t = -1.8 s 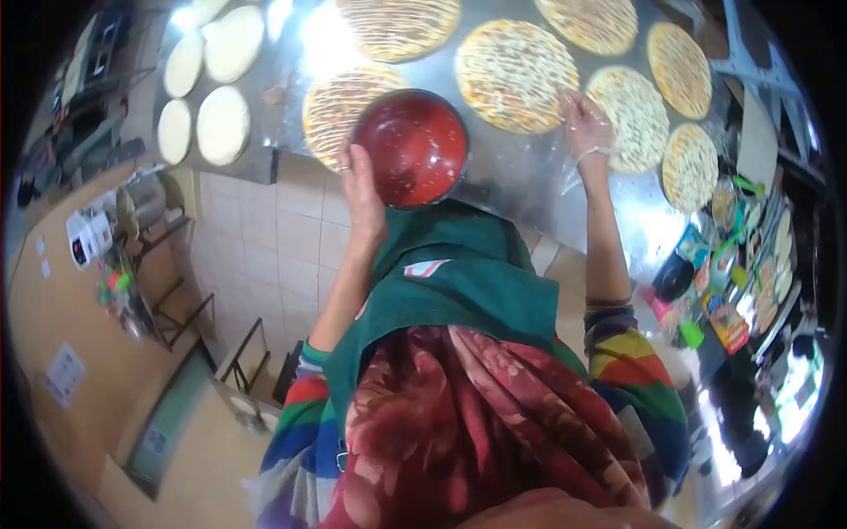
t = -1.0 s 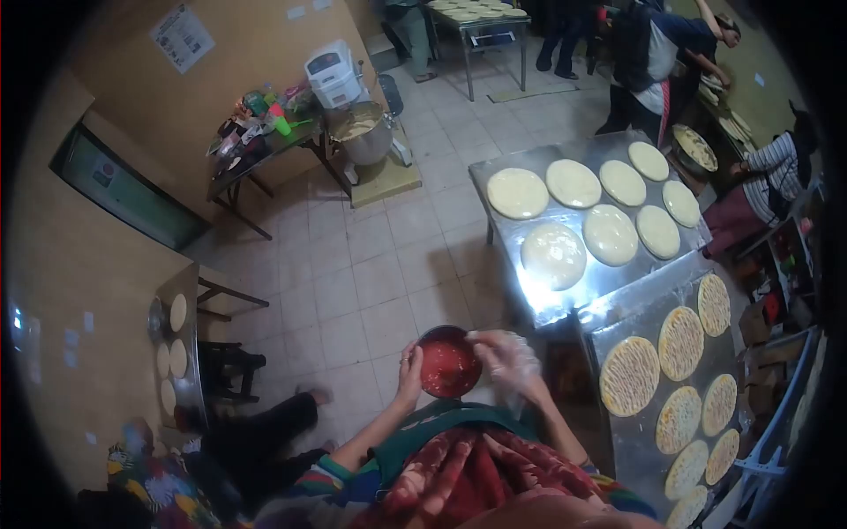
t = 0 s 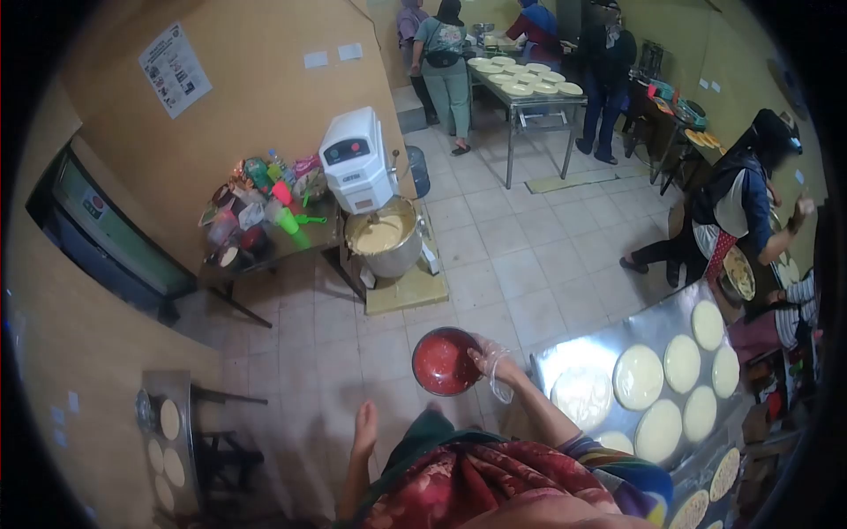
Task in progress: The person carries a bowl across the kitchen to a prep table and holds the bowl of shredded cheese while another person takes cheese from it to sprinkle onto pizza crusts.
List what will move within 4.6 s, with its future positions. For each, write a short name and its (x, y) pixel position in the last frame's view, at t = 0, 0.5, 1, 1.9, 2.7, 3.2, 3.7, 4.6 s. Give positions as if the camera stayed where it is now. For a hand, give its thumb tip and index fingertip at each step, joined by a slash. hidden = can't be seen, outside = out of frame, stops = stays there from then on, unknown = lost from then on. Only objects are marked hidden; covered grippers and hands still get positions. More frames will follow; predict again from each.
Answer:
empty red bowl with black outside: (447, 361) (519, 273) (556, 202) (552, 98) (527, 51) (526, 57) stops
left hand: (371, 405)/(371, 402) (435, 238)/(433, 239) (450, 238)/(448, 241) (462, 120)/(460, 125) (464, 104)/(464, 108) (453, 93)/(452, 97) (443, 100)/(442, 104) (435, 87)/(435, 90)
right hand: (472, 350)/(467, 337) (538, 281)/(541, 275) (570, 205)/(573, 205) (555, 102)/(556, 106) (530, 55)/(530, 56) (527, 59)/(528, 60) (522, 51)/(527, 52) (500, 51)/(504, 52)

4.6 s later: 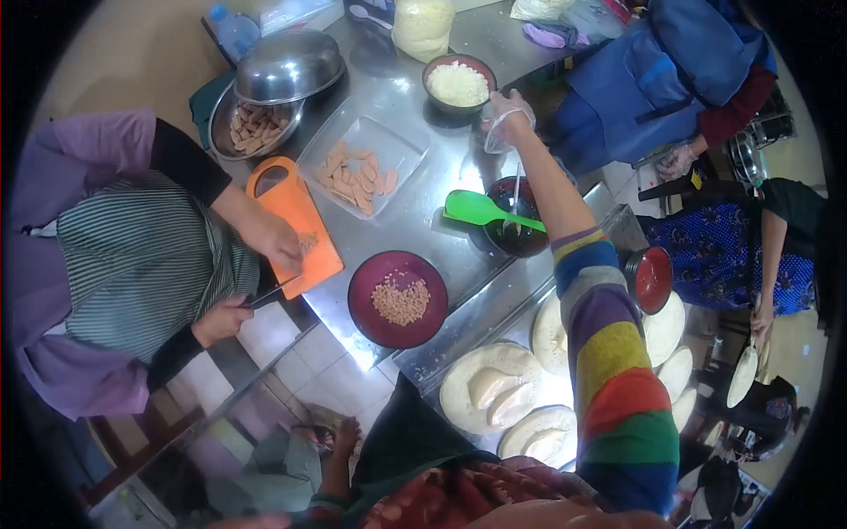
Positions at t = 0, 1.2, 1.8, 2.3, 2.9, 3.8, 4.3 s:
empty red bowl with black outside: (647, 280) (647, 280) (647, 280) (641, 257) hidden hidden hidden
red and black bowl of shredded cheese: (459, 87) outside outside outside (536, 528) outside outside
left hand: (353, 419)/(356, 417) (392, 420)/(388, 411) (610, 404)/(608, 388) (638, 250)/(620, 244) (580, 520)/(578, 513) outside (589, 500)/(587, 496)
right hand: (495, 97)/(508, 90) outside/(610, 524) outside outside outside outside outside

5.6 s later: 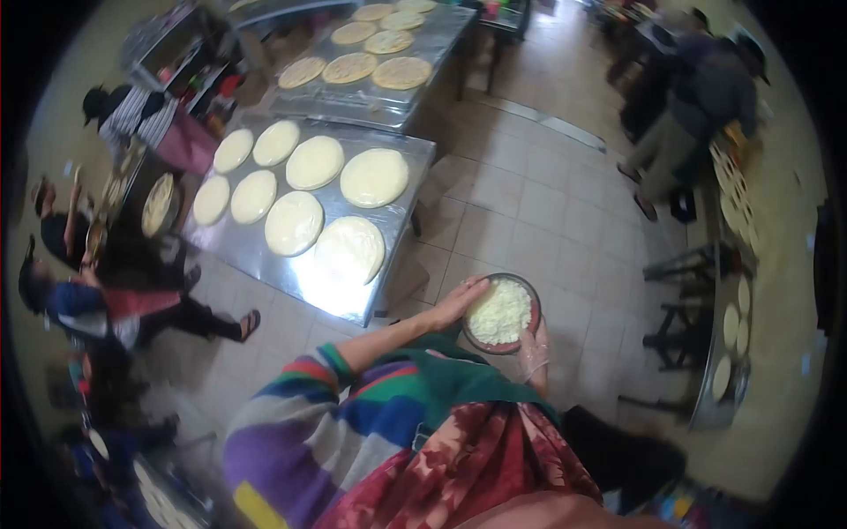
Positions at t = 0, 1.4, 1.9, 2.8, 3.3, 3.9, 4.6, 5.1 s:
red and black bowl of shredded cheese: (500, 313) (487, 51) (437, 36) (430, 38) (429, 37) (417, 38) (426, 42) (431, 44)
left hand: (484, 282)/(487, 280) (465, 43)/(467, 54) (421, 38)/(424, 45) (421, 43)/(421, 52) (422, 42)/(422, 52) (411, 44)/(411, 52) (422, 47)/(420, 57) (426, 48)/(425, 59)
right hand: (524, 327)/(528, 305) (480, 38)/(481, 44) (408, 9)/(407, 13) (370, 33)/(367, 37) (375, 44)/(370, 47) (418, 31)/(413, 34) (378, 42)/(373, 46) (400, 33)/(397, 36)

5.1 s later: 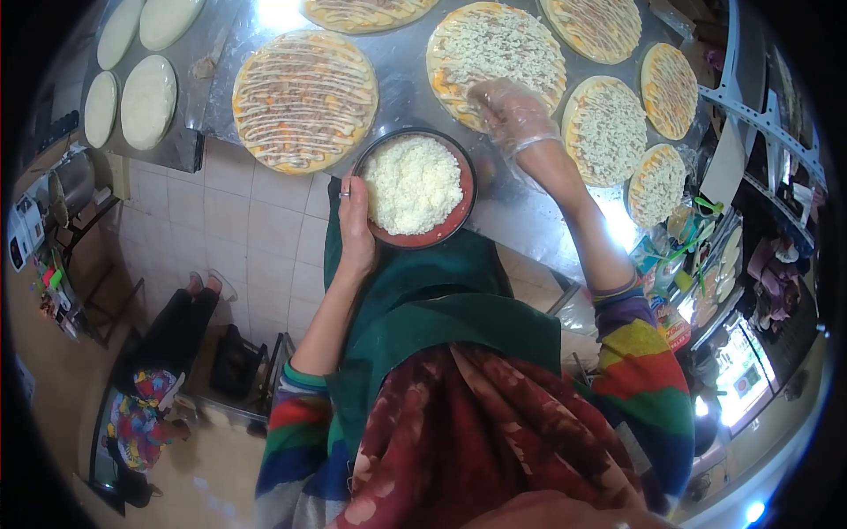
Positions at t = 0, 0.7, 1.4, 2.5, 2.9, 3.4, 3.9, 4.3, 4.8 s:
red and black bowl of shredded cheese: (413, 188) (422, 189) (446, 177) (444, 179) (453, 179) (426, 187) (423, 192) (422, 188) (432, 181)
left hand: (350, 181)/(368, 160) (361, 180)/(382, 166) (387, 163)/(404, 147) (387, 165)/(409, 158) (402, 161)/(422, 158) (367, 177)/(385, 161) (361, 186)/(379, 166) (363, 183)/(383, 176) (370, 175)/(387, 156)
right hand: (487, 108)/(475, 95) (502, 103)/(496, 89) (536, 123)/(525, 113) (517, 152)/(517, 137) (472, 175)/(467, 169) (507, 127)/(496, 112) (488, 92)/(472, 76) (461, 135)/(446, 122) (473, 138)/(463, 133)

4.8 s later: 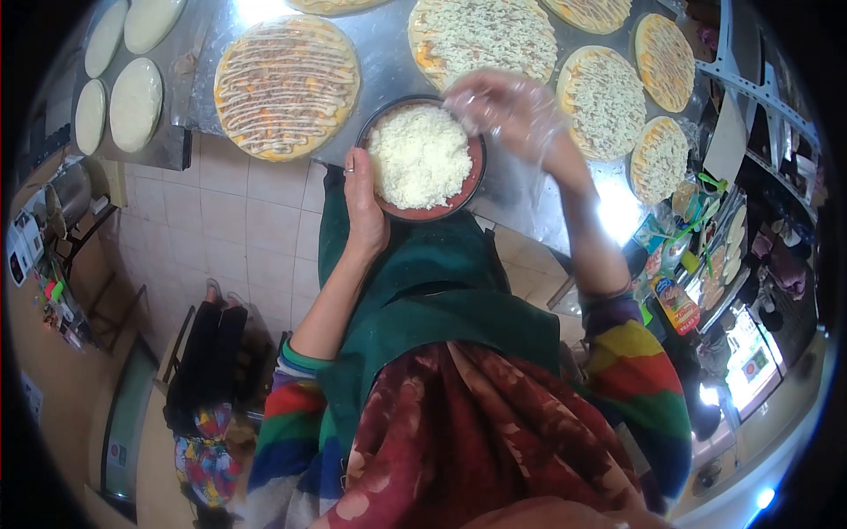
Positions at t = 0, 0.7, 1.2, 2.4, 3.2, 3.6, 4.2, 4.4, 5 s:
red and black bowl of shredded cheese: (421, 157) (421, 151) (421, 146) (412, 153) (373, 164) (344, 180) (397, 175) (474, 159) (661, 146)
right hand: (459, 103)/(448, 100) (450, 23)/(439, 16) (412, 179)/(395, 149) outside (514, 60)/(499, 46) (546, 87)/(535, 71) (468, 147)/(466, 122) (455, 175)/(471, 124) (669, 161)/(665, 144)

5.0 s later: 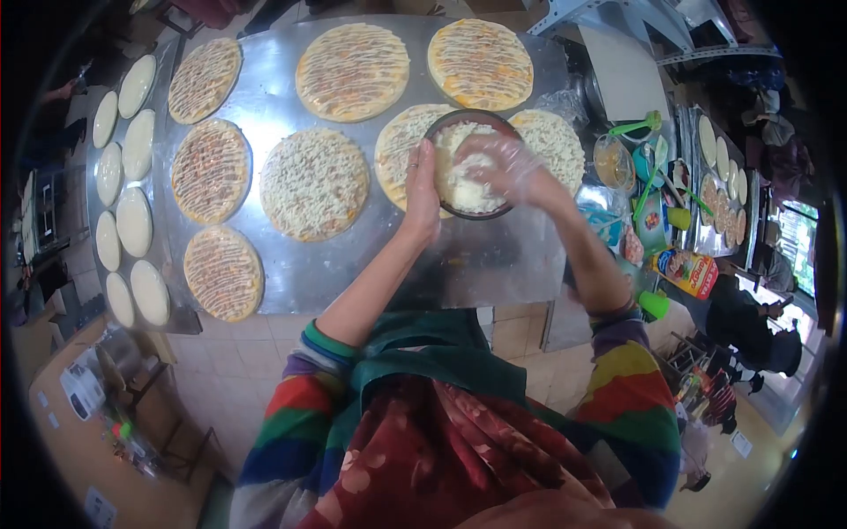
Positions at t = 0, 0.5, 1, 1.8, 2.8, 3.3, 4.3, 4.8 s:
red and black bowl of shredded cheese: (474, 164) (462, 151) (450, 193) (448, 203) (442, 200) (441, 173) (458, 132) (443, 145)
left hand: (423, 143)/(443, 140) (410, 136)/(420, 136) (392, 181)/(407, 176) (391, 193)/(402, 185) (386, 191)/(397, 182) (385, 163)/(398, 159) (407, 120)/(420, 121) (387, 136)/(405, 134)
right hand: (466, 180)/(461, 165) (485, 58)/(480, 52) (502, 55)/(496, 50) (490, 21)/(494, 21) (459, 48)/(442, 41) (465, 65)/(459, 65) (518, 59)/(512, 53) (524, 45)/(519, 39)

